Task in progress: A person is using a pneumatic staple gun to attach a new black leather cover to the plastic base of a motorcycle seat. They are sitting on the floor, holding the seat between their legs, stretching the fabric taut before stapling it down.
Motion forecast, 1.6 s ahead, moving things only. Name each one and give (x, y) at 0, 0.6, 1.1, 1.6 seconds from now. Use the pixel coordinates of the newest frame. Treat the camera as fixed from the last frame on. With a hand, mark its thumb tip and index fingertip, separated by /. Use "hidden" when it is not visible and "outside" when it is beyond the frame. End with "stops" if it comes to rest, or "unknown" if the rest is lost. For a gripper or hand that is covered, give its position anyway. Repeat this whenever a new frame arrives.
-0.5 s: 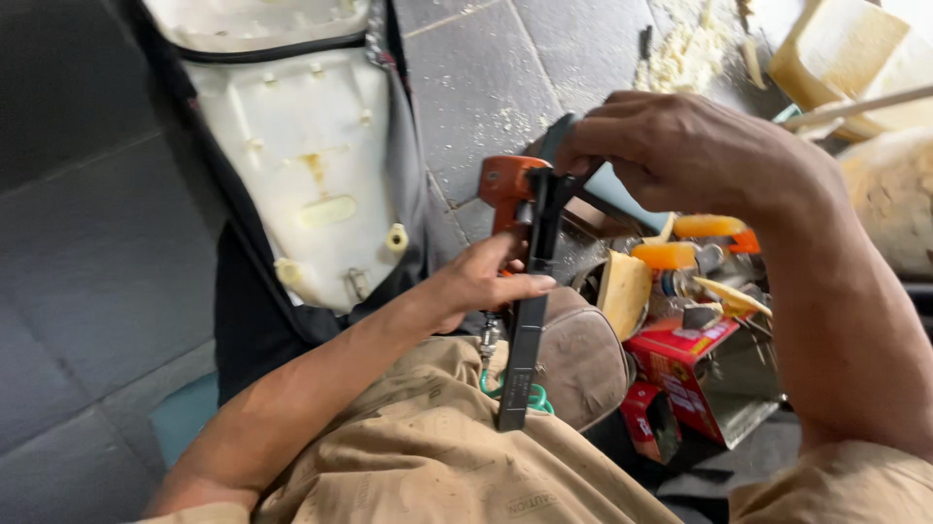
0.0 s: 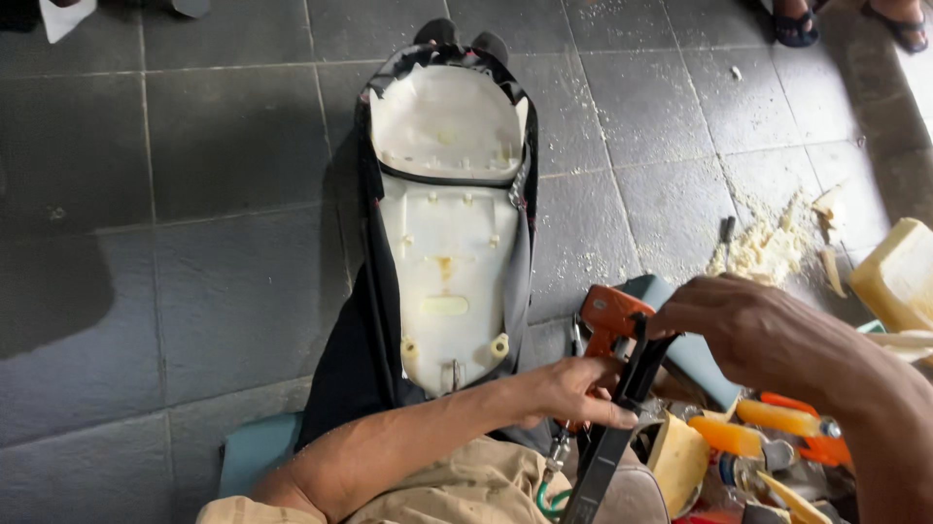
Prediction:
orange and black pneumatic staple gun: (618, 381) (617, 367) (614, 376) (623, 363)
left hand: (636, 430)/(645, 404) (622, 420)/(628, 405) (629, 423)/(607, 377) (625, 418)/(647, 389)
right hand: (725, 337)/(645, 338) (744, 318)/(652, 328) (725, 337)/(628, 332) (690, 311)/(700, 282)

